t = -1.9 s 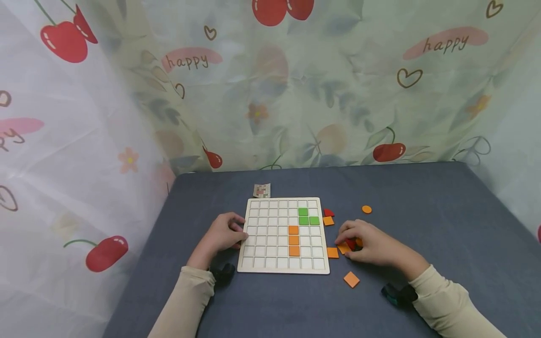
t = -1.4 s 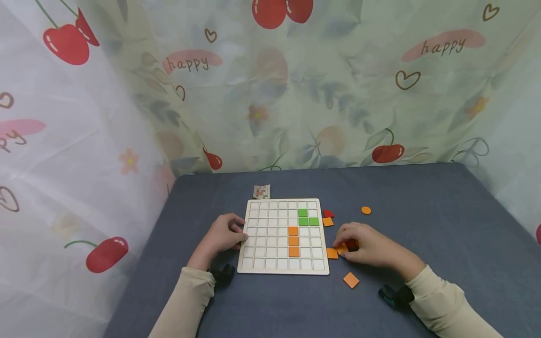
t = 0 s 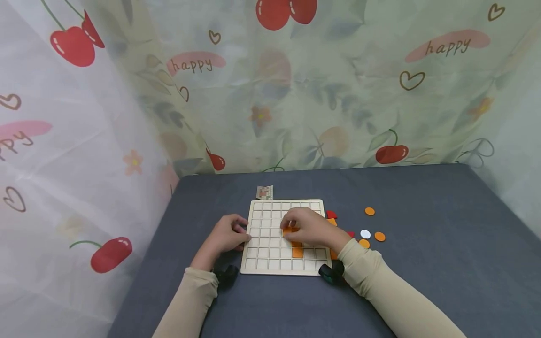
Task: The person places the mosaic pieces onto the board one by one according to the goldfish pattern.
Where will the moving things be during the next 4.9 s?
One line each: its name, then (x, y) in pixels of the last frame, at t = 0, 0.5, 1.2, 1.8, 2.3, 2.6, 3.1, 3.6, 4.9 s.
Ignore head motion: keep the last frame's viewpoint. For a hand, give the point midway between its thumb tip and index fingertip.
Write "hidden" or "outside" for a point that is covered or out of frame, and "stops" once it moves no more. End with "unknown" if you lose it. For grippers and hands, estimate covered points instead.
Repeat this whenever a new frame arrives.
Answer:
orange square tile: (334, 255) (334, 255) (334, 255) (336, 254) (336, 254) (332, 250) (304, 240) (286, 238) (286, 241)
right hand: (283, 231) (282, 231) (314, 229) (329, 250) (331, 254) (327, 250) (302, 242) (284, 237) (290, 237)

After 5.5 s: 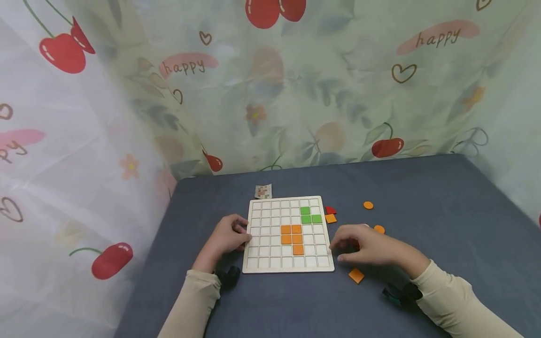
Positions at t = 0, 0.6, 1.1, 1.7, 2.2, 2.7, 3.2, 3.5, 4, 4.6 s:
orange square tile: (357, 275) (357, 276) (356, 276) (320, 260) (295, 244) (286, 241) (286, 247) stops
right hand: (331, 252) (348, 276) (349, 274) (317, 258) (291, 243) (283, 239) (282, 246) stops

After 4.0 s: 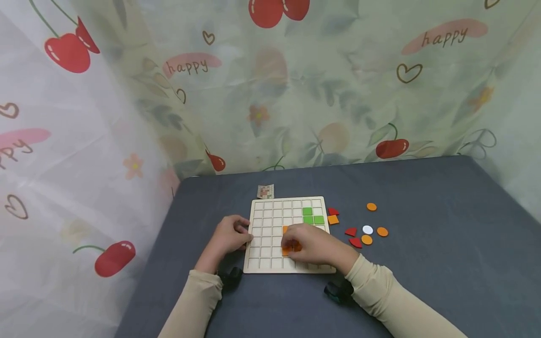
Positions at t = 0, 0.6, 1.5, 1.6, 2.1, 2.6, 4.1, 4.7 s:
red quarter-circle tile: (333, 211) (333, 211) (333, 213) (335, 213) (341, 215) (330, 216) (311, 250) (310, 251)
right hand: (285, 249) (287, 247) (330, 213) (332, 214) (335, 215) (326, 217) (308, 249) (307, 248)

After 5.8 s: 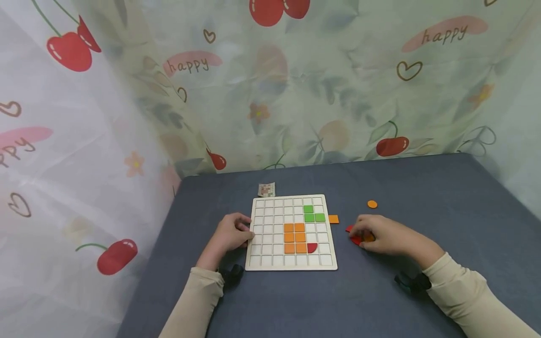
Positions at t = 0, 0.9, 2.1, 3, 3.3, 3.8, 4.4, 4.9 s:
red quarter-circle tile: (357, 240) (350, 242) (282, 216) (278, 220) stops
right hand: (350, 240) (346, 241) (281, 218) (277, 220) (279, 220) (313, 207) (361, 224) (371, 229)

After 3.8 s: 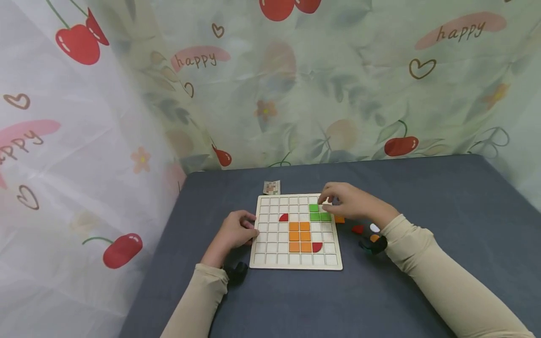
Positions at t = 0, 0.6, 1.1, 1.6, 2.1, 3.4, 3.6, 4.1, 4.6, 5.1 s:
white round eye tile: (374, 227) (374, 227) (374, 227) (374, 227) (374, 227) (353, 224) (333, 226) (286, 234) stops
right hand: (319, 206) (368, 225) (378, 230) (380, 230) (376, 229) (348, 225) (331, 226) (288, 235) (283, 237) (303, 220)

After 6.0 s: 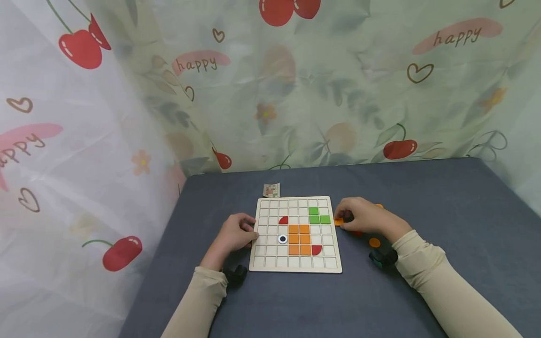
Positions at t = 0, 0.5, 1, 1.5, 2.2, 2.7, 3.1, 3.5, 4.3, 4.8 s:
orange square tile: (339, 222) (333, 219) (287, 227) (283, 229) stops
red triangular tile: (358, 234) (358, 234) (358, 234) (358, 234) (358, 234) (358, 234) (359, 234) (364, 233) (359, 245) (349, 241)
right hand: (335, 221) (329, 218) (286, 226) (283, 228) (302, 221) (347, 229) (355, 233) (356, 237) (354, 242) (345, 241)

